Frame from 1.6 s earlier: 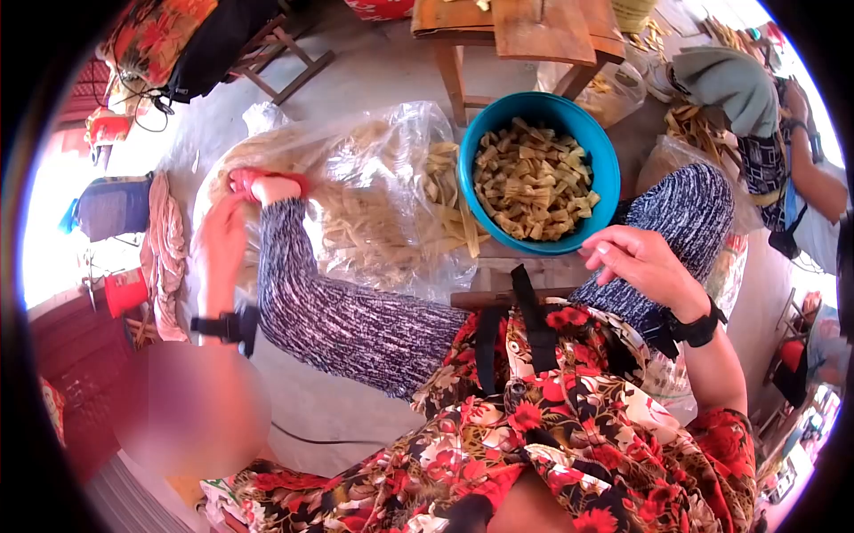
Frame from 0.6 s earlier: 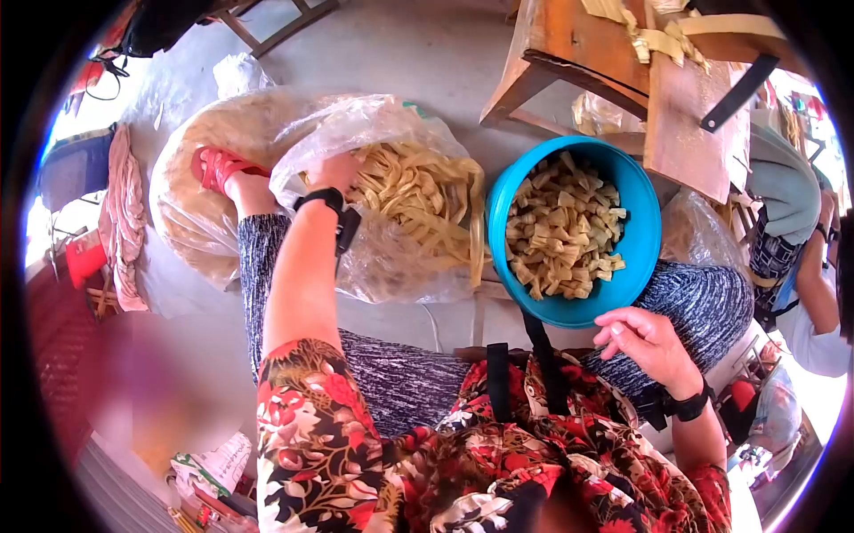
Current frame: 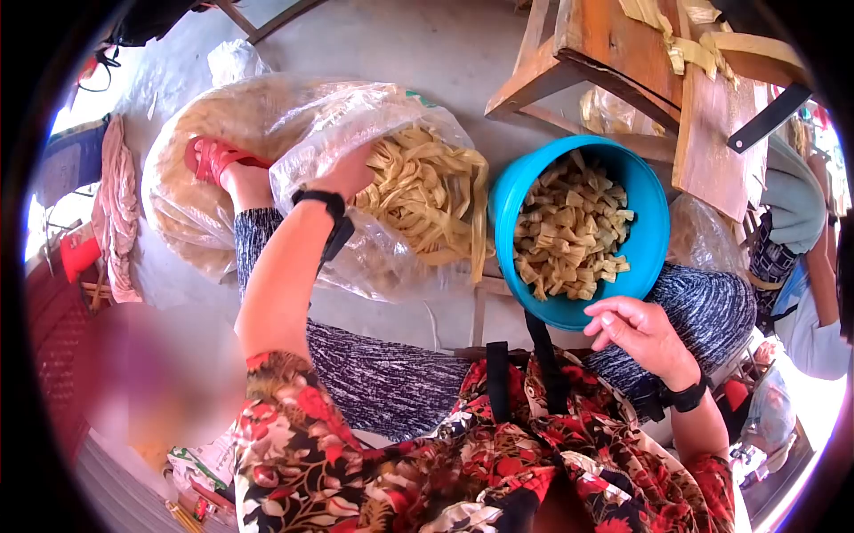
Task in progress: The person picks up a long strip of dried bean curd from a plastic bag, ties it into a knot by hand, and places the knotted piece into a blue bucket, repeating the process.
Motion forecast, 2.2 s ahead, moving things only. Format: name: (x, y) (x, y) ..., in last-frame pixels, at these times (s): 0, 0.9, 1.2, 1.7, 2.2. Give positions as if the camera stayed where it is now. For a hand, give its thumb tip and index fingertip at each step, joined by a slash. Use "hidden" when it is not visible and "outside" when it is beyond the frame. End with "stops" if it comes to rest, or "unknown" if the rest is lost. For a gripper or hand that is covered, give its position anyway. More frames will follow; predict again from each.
bundle of long bean curd strips: (414, 184) (424, 192) (413, 190) (384, 234) (184, 505)
left hand: (364, 166)/(374, 134) (384, 218)/(381, 211) (405, 220)/(402, 204) (352, 267)/(352, 247) unknown
right hand: (605, 318)/(593, 313) (609, 323)/(595, 320) (613, 335)/(601, 329) (599, 351)/(589, 336) (487, 471)/(570, 386)

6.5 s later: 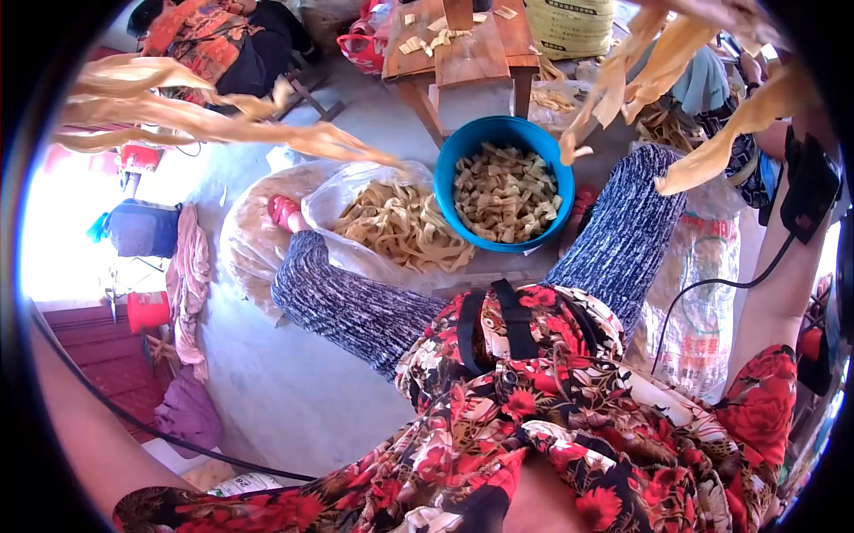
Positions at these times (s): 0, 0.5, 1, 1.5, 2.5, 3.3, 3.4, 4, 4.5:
clear plastic bag of bean curd strips: (384, 227) (384, 227) (384, 227) (384, 227) (391, 248) (397, 237) (391, 236) (411, 255) (418, 211)
bundle of long bean curd strips: (173, 107) (416, 38) (435, 166) (448, 108) (451, 183) (455, 177) stops
single long bean curd strip: hidden hidden hidden hidden hidden hidden hidden (468, 193) (466, 145)
left hand: (184, 172)/(182, 166) (185, 135)/(186, 130) (234, 69)/(233, 64) (396, 122)/(425, 79) (359, 210)/(352, 203) (419, 222)/(418, 232) (425, 220)/(431, 229) (415, 235)/(416, 239) (437, 172)/(454, 156)

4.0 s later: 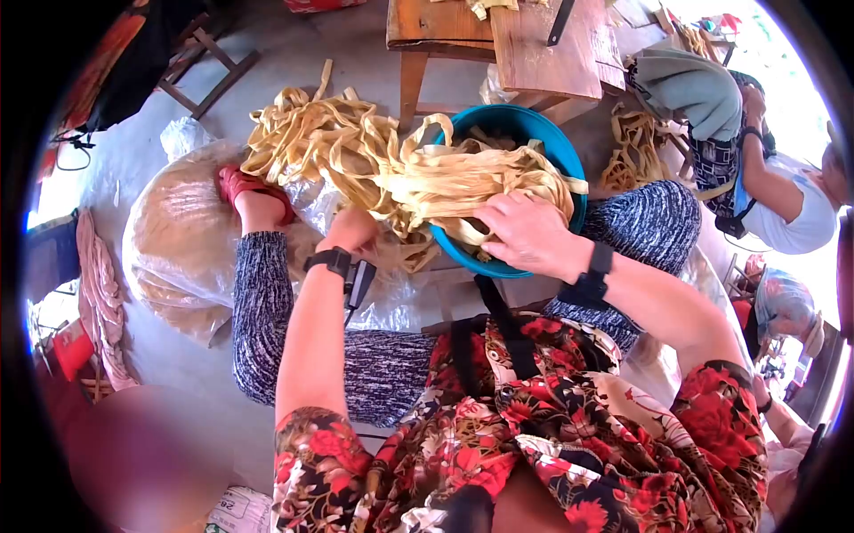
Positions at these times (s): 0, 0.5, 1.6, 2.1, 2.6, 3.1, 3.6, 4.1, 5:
clear plastic bag of bean curd strips: (367, 253) (439, 272) stops
single long bean curd strip: (474, 220) (574, 271) (710, 307) (719, 300) (415, 345) (540, 299) (520, 344) (386, 301) (574, 311)
left hand: (371, 231)/(371, 235) (439, 196)/(463, 173) (631, 370)/(653, 279) (590, 311)/(572, 255) (561, 136)/(569, 129) (460, 305)/(461, 344) (532, 292)/(507, 258) (384, 295)/(376, 238) (523, 384)/(553, 299)
right hand: (493, 235)/(490, 223) (627, 289)/(608, 274) unknown

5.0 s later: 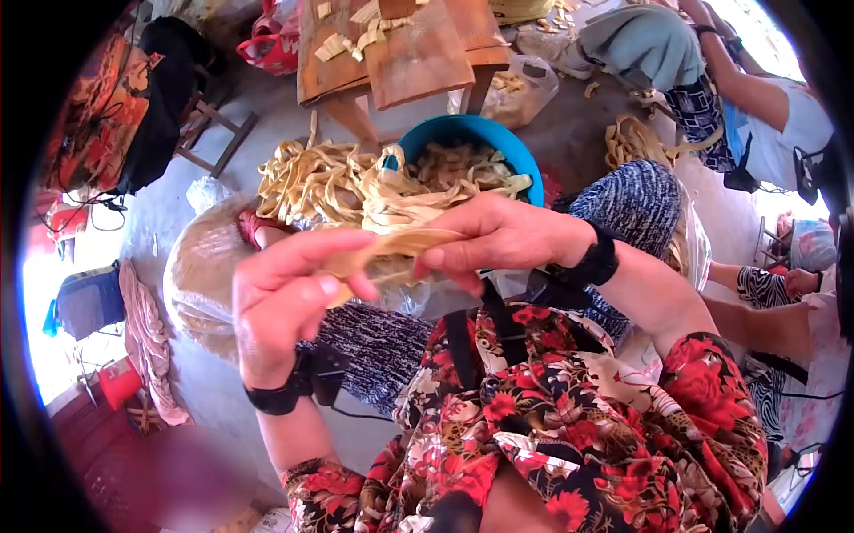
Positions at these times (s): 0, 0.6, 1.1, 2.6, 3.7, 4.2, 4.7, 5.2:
single long bean curd strip: (387, 245) (485, 278) hidden (448, 216) (415, 145) (407, 75) (426, 192) (419, 175)
left hand: (327, 286)/(356, 236) (410, 289)/(417, 267) (464, 237)/(460, 239) (448, 222)/(469, 223) (378, 152)/(371, 152) (388, 68)/(385, 92) (416, 178)/(427, 175) (426, 182)/(424, 163)
right hand: (435, 264)/(429, 276) (538, 269)/(530, 285) (533, 281)/(516, 290) (473, 204)/(464, 160) (450, 134)/(465, 163) (432, 55)/(452, 61) (465, 152)/(456, 163) (449, 172)/(452, 133)

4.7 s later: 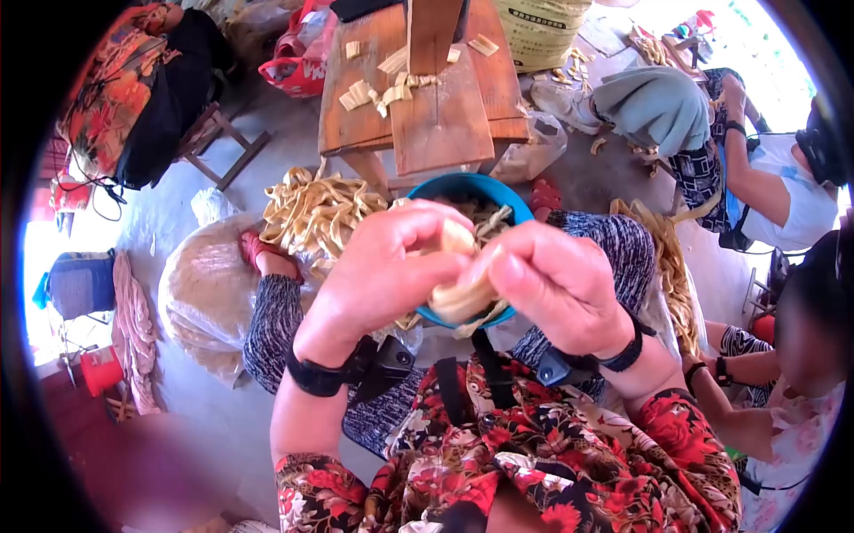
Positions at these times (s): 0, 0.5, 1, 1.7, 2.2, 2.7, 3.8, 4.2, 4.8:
single long bean curd strip: (460, 266) (449, 244) (469, 245) (483, 268) (447, 113) (490, 153) (471, 239) (465, 262) (448, 246)
left hand: (447, 247)/(457, 243) (456, 251)/(455, 232) (458, 249)/(481, 251) (444, 273)/(443, 258) (414, 121)/(403, 130) (464, 155)/(465, 174) (460, 249)/(448, 240) (441, 251)/(459, 238) (408, 259)/(405, 249)
right hand: (509, 242)/(496, 247) (481, 246)/(486, 205) (495, 233)/(489, 197) (499, 232)/(482, 276) (474, 119)/(485, 130) (495, 145)/(480, 142) (497, 248)/(500, 211) (504, 264)/(479, 220) (504, 235)/(487, 261)

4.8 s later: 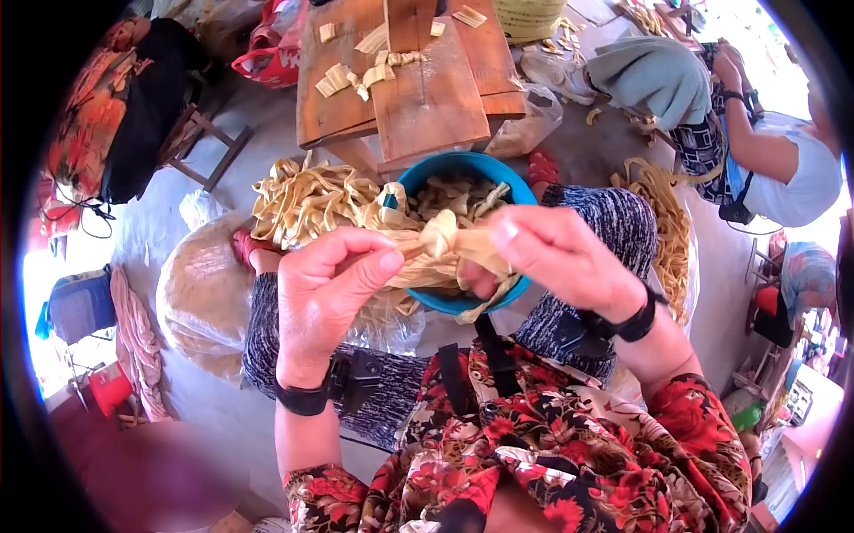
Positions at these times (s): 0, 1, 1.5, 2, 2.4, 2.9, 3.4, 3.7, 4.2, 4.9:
single long bean curd strip: (440, 243) (379, 89) (456, 228) (446, 235) (436, 237) (435, 257) (440, 276) (464, 264) (417, 133) (502, 170)
left hand: (397, 260)/(394, 248) (380, 87)/(370, 100) (438, 220)/(444, 213) (426, 236)/(428, 216) (406, 264)/(410, 242) (427, 272)/(442, 290) (385, 288)/(386, 275) (408, 271)/(401, 252) (383, 143)/(374, 147) (420, 263)/(436, 251)
right hand: (504, 229)/(486, 255) (467, 88)/(484, 89) (522, 197)/(478, 210) (471, 210)/(470, 197) (461, 228)/(448, 177) (452, 253)/(460, 188) (497, 265)/(495, 278) (476, 226)/(457, 280) (453, 135)/(470, 143) (602, 99)/(573, 78)

